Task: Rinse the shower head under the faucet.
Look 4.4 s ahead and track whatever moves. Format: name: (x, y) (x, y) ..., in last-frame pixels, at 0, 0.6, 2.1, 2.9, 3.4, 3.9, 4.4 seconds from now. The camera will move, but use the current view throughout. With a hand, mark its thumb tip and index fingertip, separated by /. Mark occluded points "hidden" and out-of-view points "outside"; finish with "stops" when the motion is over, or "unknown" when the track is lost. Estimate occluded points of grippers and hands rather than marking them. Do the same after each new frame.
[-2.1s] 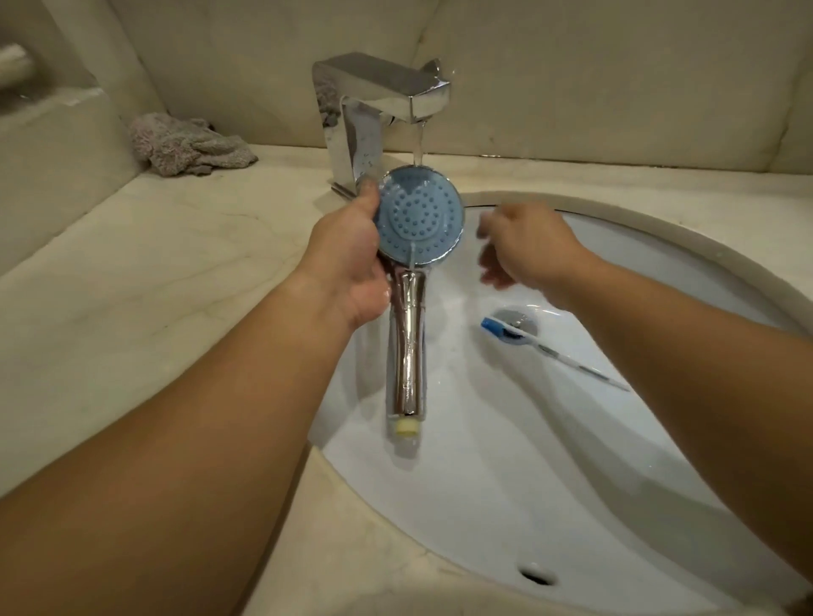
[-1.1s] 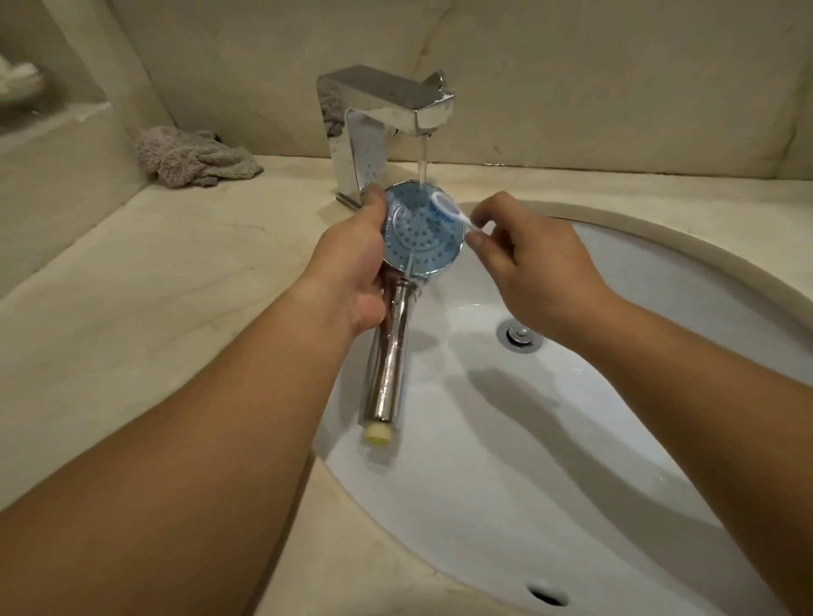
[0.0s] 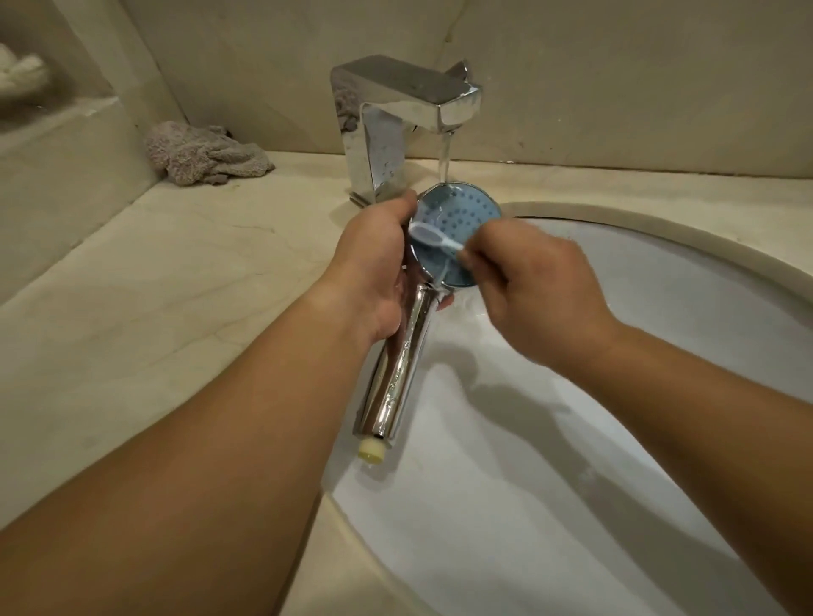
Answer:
chrome shower head with blue face: (432, 279) (434, 279) (428, 271) (430, 275) (419, 270) stops
white toothbrush with blue bristles: (483, 257) (507, 221) (516, 221) (493, 230) (491, 246) (496, 261) (503, 250)
left hand: (419, 190)/(455, 218) (423, 192)/(450, 215) (403, 192)/(445, 206) (408, 179)/(450, 204) (391, 185)/(442, 203) (376, 187)/(433, 202) (384, 183)/(438, 201)
right hand: (471, 242)/(481, 253) (491, 215)/(498, 229) (502, 224)/(508, 235) (482, 220)/(493, 235) (482, 235)/(491, 246) (487, 247)/(496, 259) (494, 244)/(502, 252)

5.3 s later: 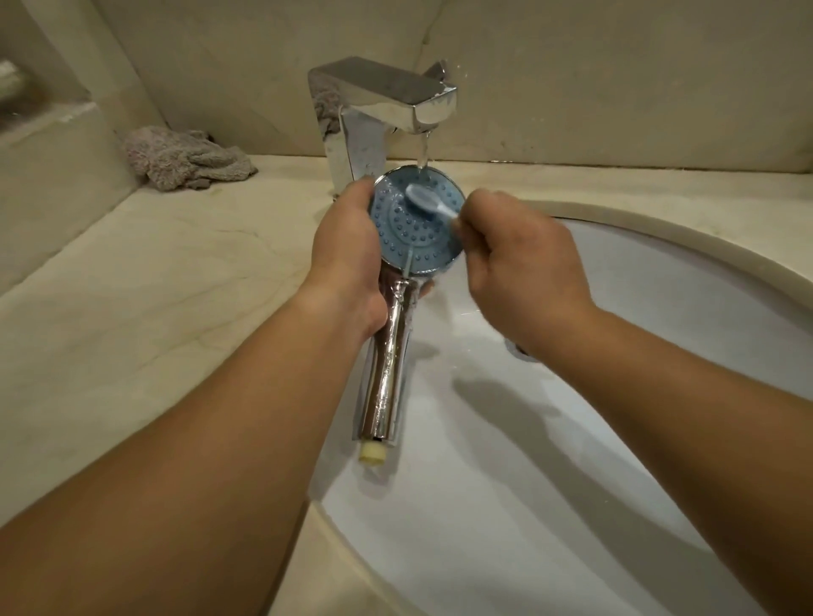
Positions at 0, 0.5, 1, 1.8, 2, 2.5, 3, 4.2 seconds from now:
chrome shower head with blue face: (405, 269) (411, 272) (414, 268) (411, 266) (408, 263) (405, 262) (407, 267) (425, 278)
white toothbrush with blue bristles: (473, 225) (477, 214) (467, 211) (494, 213) (484, 227) (494, 227) (510, 220) (493, 213)
left hand: (381, 182)/(425, 201) (391, 177)/(432, 199) (403, 193)/(437, 209) (390, 198)/(424, 206) (386, 200)/(425, 206) (380, 205)/(417, 204) (378, 205)/(418, 206) (415, 193)/(444, 216)
right hand: (469, 218)/(477, 233) (471, 208)/(480, 225) (461, 218)/(463, 226) (484, 218)/(484, 231) (475, 230)/(482, 244) (489, 231)/(498, 242) (498, 223)/(506, 236) (473, 213)/(482, 226)

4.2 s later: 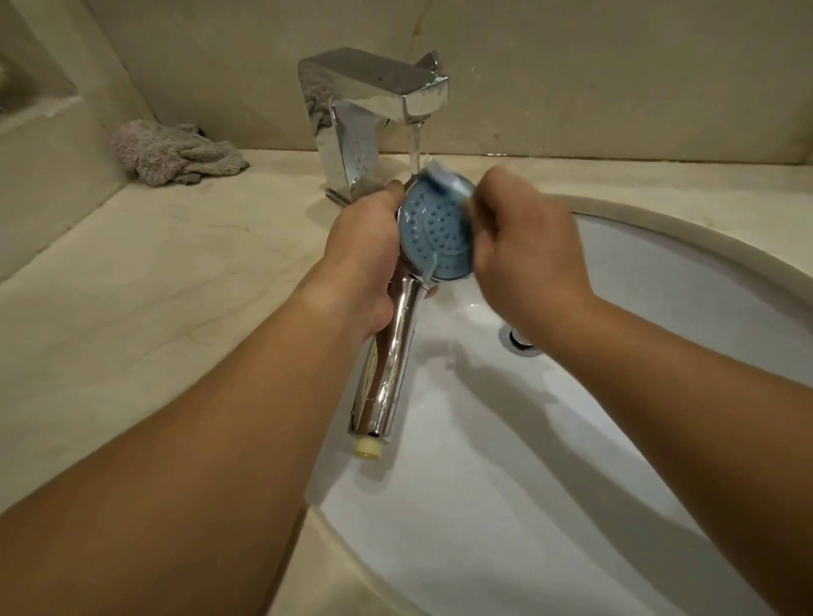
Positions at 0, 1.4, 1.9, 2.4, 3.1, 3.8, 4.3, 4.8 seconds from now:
chrome shower head with blue face: (418, 272) (411, 261) (414, 267) (405, 262) (404, 258) (410, 259) (409, 258) (399, 257)
white toothbrush with blue bristles: (485, 206) (467, 213) (490, 191) (484, 196) (486, 203) (474, 198) (471, 193) (487, 194)
left hand: (408, 186)/(437, 209) (399, 196)/(432, 203) (403, 198)/(435, 201) (384, 196)/(418, 203) (373, 202)/(409, 201) (381, 194)/(415, 197) (380, 175)/(417, 191) (354, 187)/(397, 198)
right hand: (466, 206)/(475, 218) (462, 222)/(463, 229) (481, 193)/(487, 206) (481, 200)/(483, 212) (481, 204)/(487, 219) (466, 189)/(474, 209) (460, 199)/(468, 213) (479, 194)/(487, 214)

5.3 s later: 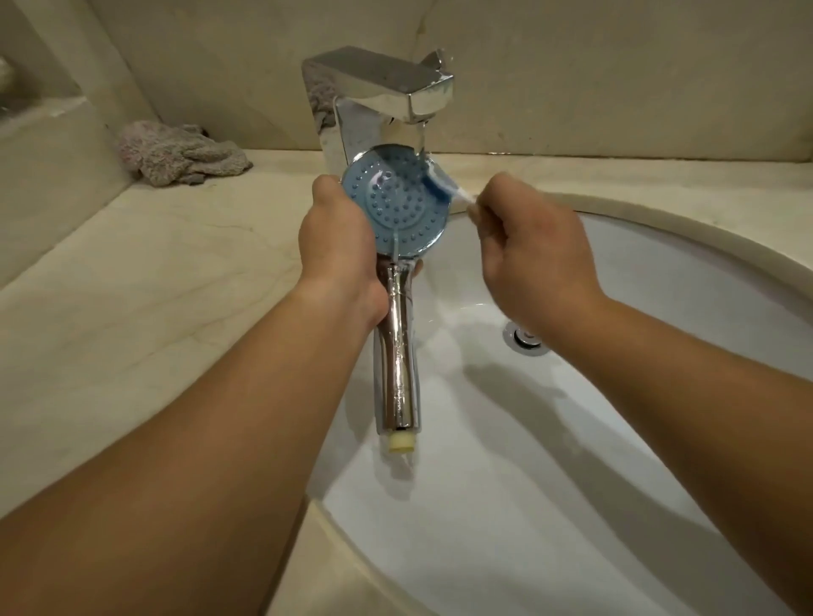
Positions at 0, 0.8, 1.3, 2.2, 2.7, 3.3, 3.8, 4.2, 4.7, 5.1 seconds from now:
chrome shower head with blue face: (396, 254) (402, 255) (413, 260) (412, 262) (406, 256) (397, 247) (412, 258) (405, 252) (409, 253) (424, 268)
white toothbrush with blue bristles: (485, 211) (468, 230) (488, 193) (460, 230) (468, 234) (477, 229) (452, 230) (482, 209) (490, 222) (527, 319)
left hand: (343, 189)/(380, 198) (364, 181)/(403, 192) (382, 186)/(424, 199) (403, 185)/(441, 197) (387, 187)/(423, 193) (369, 190)/(397, 193) (388, 187)/(423, 197) (378, 186)/(407, 190) (382, 195)/(415, 196) (399, 166)/(436, 194)
right hand: (472, 215)/(484, 233) (469, 225)/(473, 239) (480, 185)/(490, 203) (465, 231)/(463, 234) (465, 233)/(467, 241) (468, 232)/(474, 244) (450, 241)/(447, 247) (479, 217)/(478, 228) (484, 220)/(490, 234) (528, 317)/(529, 321)

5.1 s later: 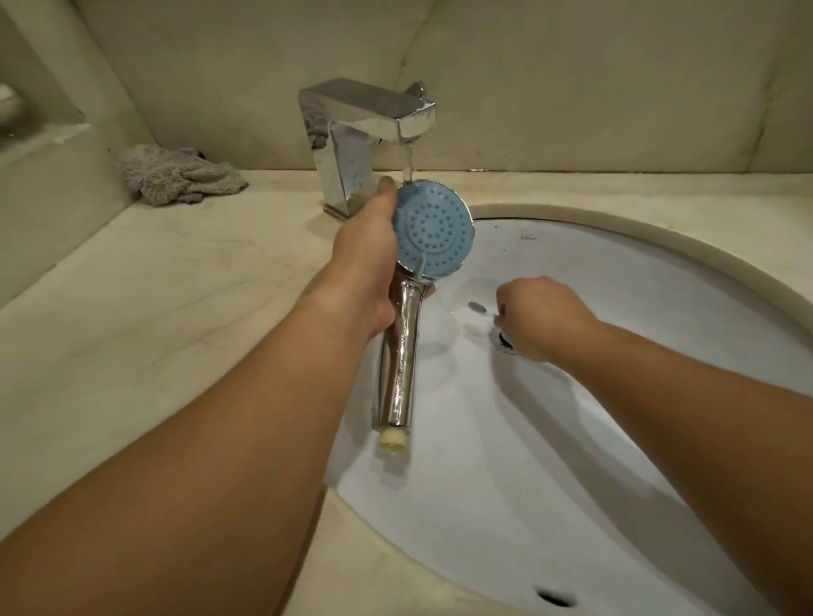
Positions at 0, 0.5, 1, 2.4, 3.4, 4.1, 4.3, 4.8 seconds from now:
chrome shower head with blue face: (415, 273) (480, 256) (565, 263) (429, 251) (476, 241) (473, 232) (473, 225) (468, 221)
white toothbrush with blue bristles: (511, 319) (517, 364) stops
left hand: (390, 181)/(424, 206) (453, 165)/(501, 187) (605, 244)/(568, 205) (418, 240)/(421, 213) (472, 230)/(456, 163) (448, 226)/(432, 172) (468, 244)/(448, 183) (469, 238)/(447, 177)
right hand: (512, 318)/(512, 321) (519, 263)/(525, 214) (568, 268)/(620, 211) (452, 99)/(417, 97) (456, 314)/(489, 306) (466, 286)/(489, 277) (461, 286)/(484, 271) (466, 279)/(484, 254)

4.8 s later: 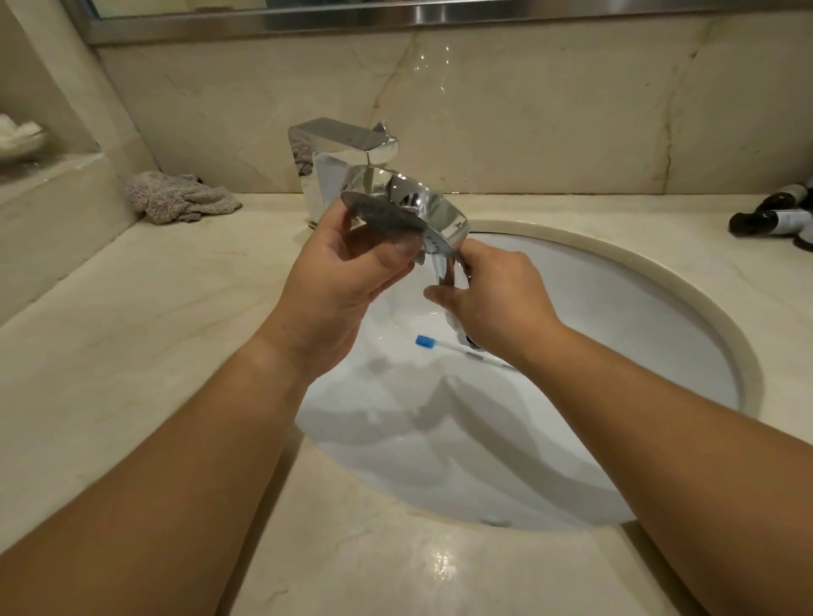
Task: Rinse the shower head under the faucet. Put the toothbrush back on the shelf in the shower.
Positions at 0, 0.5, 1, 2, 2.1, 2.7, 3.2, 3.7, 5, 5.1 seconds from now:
chrome shower head with blue face: (422, 229) (431, 216) (420, 231) (446, 208) (422, 235) (422, 272) (425, 254) (448, 194) (466, 311) (469, 250)
white toothbrush with blue bristles: (476, 356) (476, 356) (476, 356) (476, 356) (476, 356) (476, 356) (480, 328) (615, 246) (662, 364) (676, 346)
left hand: (415, 237)/(402, 194) (424, 254)/(399, 186) (422, 282)/(409, 217) (426, 290)/(413, 216) (430, 290)/(417, 220) (426, 283)/(438, 254) (402, 283)/(388, 273) (410, 227)/(398, 223) (422, 296)/(418, 288) (422, 279)/(411, 274)
right hand: (426, 278)/(441, 259) (428, 273)/(449, 264) (419, 276)/(431, 261) (426, 273)/(441, 269) (428, 275)/(443, 271) (459, 334)/(452, 295) (486, 338)/(494, 341) (637, 265)/(616, 252) (672, 369)/(655, 353) (681, 361)/(664, 348)

